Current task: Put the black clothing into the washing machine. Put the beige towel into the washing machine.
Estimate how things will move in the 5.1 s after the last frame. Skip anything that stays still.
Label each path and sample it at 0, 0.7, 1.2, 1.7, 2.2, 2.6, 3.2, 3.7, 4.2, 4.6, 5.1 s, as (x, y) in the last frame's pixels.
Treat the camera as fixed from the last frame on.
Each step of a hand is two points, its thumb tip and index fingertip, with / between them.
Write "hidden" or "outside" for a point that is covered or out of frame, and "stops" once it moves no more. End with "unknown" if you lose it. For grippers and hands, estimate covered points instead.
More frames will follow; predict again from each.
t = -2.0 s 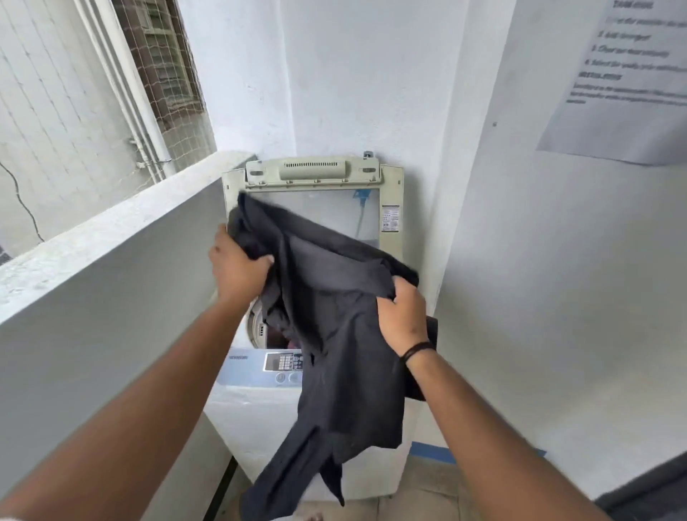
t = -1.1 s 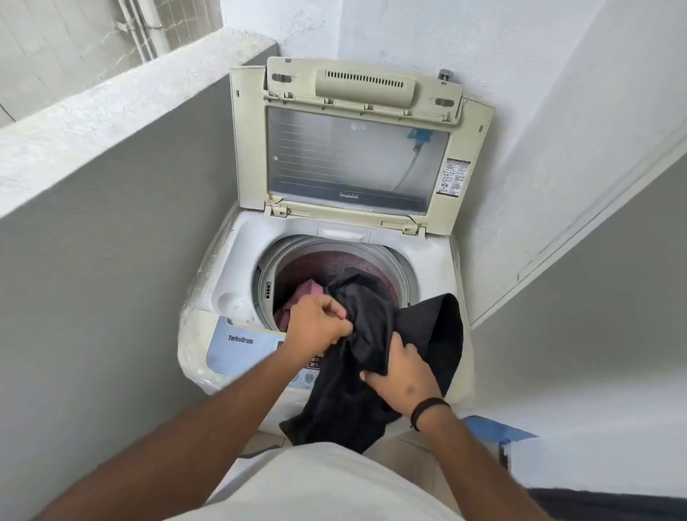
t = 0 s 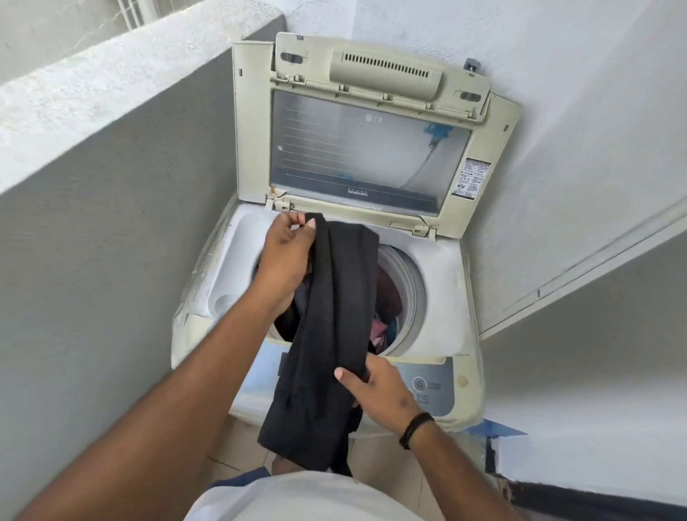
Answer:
black garment: (327, 328) (316, 288) (345, 310) (348, 314) (342, 306) (328, 326) (335, 304) (337, 310) (337, 310) (337, 310) hidden
left hand: (313, 221)/(310, 224) (292, 242)/(283, 231) (274, 306)/(291, 303) (300, 319)/(307, 320) (310, 313)/(322, 283) (300, 345)/(298, 311) (318, 296)/(316, 269) (311, 366)/(308, 337) (322, 433)/(329, 349) outside outside
right hand: (337, 369)/(337, 364) (347, 292)/(364, 303) (375, 258)/(372, 270) (368, 279)/(354, 263) (350, 354)/(345, 348) (335, 329)/(339, 297) (346, 333)/(342, 306) (381, 349)/(387, 368) (422, 488)/(445, 461) outside outside

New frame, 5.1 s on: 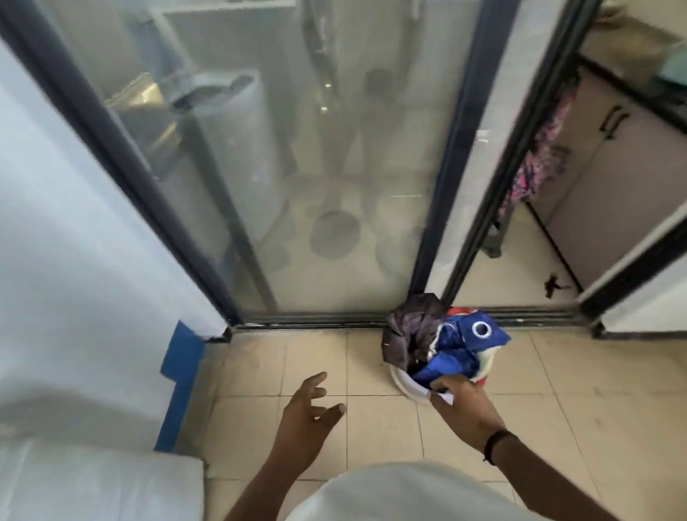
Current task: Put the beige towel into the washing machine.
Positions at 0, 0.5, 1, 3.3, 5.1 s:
beige towel: (485, 363) (485, 363) (485, 363) (462, 350) (440, 337)
left hand: (344, 411)/(329, 378) (426, 381)/(420, 356) (460, 375)/(458, 364) (447, 365)/(434, 372) unknown
right hand: (432, 397)/(433, 397) (488, 404)/(487, 400) (483, 379)/(482, 378) (447, 358)/(453, 366) (435, 330)/(437, 337)

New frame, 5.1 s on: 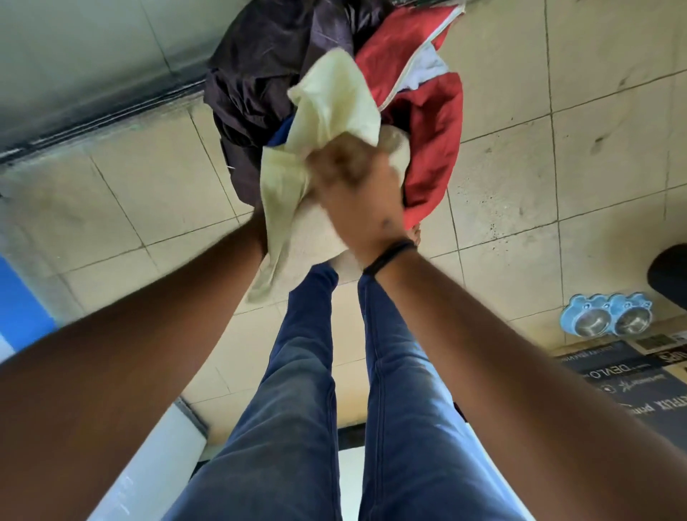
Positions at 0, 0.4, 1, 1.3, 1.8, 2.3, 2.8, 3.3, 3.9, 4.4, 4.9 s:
beige towel: (322, 183) (340, 198) (321, 209) (319, 198) outside hidden hidden hidden outside outside outside
right hand: (305, 161)/(318, 177) (257, 181)/(262, 194) (394, 201)/(397, 145) (365, 184)/(374, 175) (39, 199)/(10, 114) (152, 269)/(226, 190) unknown

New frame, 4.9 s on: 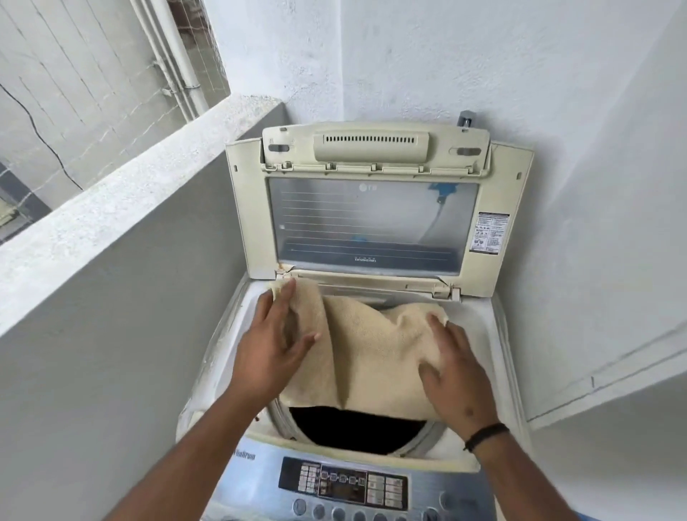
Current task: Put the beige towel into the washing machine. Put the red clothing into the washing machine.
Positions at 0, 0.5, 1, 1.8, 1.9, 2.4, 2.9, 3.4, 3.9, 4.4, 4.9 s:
beige towel: (365, 357) (363, 388) (363, 390) (356, 393) (358, 392) (345, 390) (345, 390) (345, 390) hidden hidden hidden
left hand: (317, 332)/(291, 281) (318, 384)/(331, 344) (319, 386)/(331, 370) (311, 400)/(319, 379) (313, 393)/(316, 381) (322, 375)/(325, 378) (298, 505)/(311, 466) outside unknown
right hand: (424, 360)/(430, 312) (406, 395)/(409, 362) (366, 435)/(357, 387) (334, 432)/(334, 406) (336, 428)/(337, 404) (362, 392)/(365, 396) outside outside unknown

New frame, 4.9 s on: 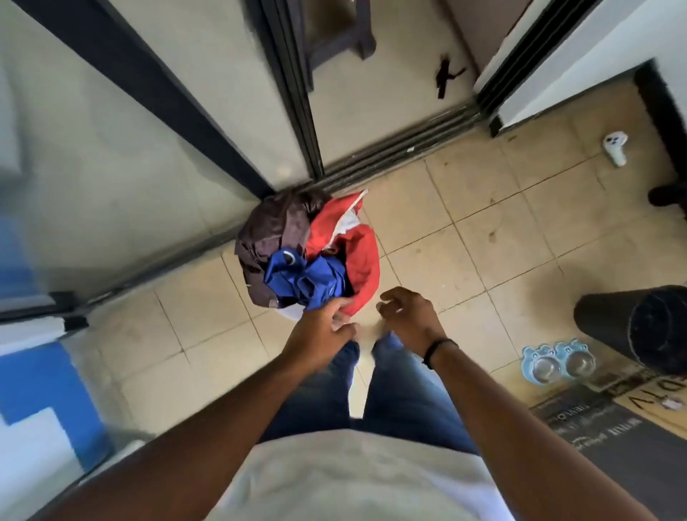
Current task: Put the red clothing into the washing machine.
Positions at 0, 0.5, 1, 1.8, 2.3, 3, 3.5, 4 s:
red cloth with leaf pattern: (352, 245) (352, 245) (356, 255) (332, 251) (311, 289) (300, 307) (317, 327) (318, 339)
left hand: (358, 327)/(353, 303) (352, 269)/(344, 268) (347, 276)/(341, 274) (279, 280)/(298, 283) (286, 320)/(290, 317) (303, 291)/(305, 260) (299, 351)/(292, 348) (245, 437)/(233, 462)
right hand: (378, 307)/(378, 304) (373, 274)/(380, 276) (375, 283)/(383, 279) (332, 295)/(325, 268) (325, 341)/(325, 349) (316, 288)/(321, 285) (354, 309)/(354, 313) (347, 286)/(352, 290)

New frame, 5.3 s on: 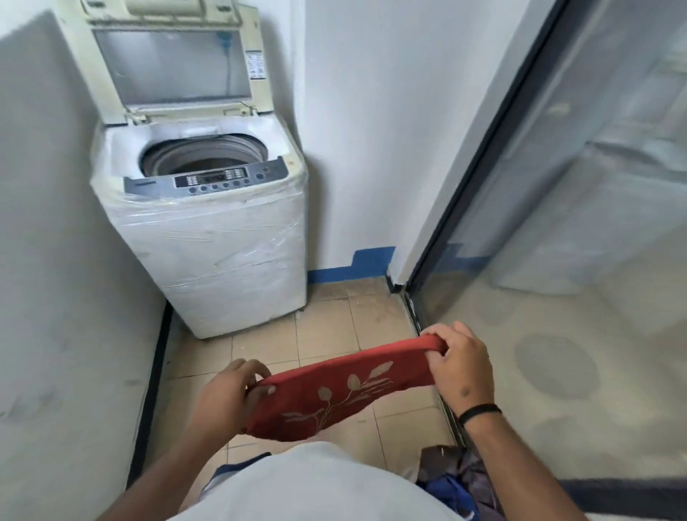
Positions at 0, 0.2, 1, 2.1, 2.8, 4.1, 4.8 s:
red cloth with leaf pattern: (343, 389) (312, 353) (232, 224) (166, 182) (178, 161) (211, 178) (224, 206)
left hand: (270, 389)/(265, 387) (230, 375)/(210, 388) (138, 198)/(145, 203) (109, 175)/(100, 176) (126, 135)/(136, 125) (173, 186)/(177, 189) (203, 202)/(209, 200)
right hand: (433, 350)/(423, 339) (405, 306)/(397, 293) (318, 207)/(314, 200) (248, 160)/(265, 155) (243, 140)/(243, 142) (248, 174)/(249, 180) (213, 232)/(211, 218)

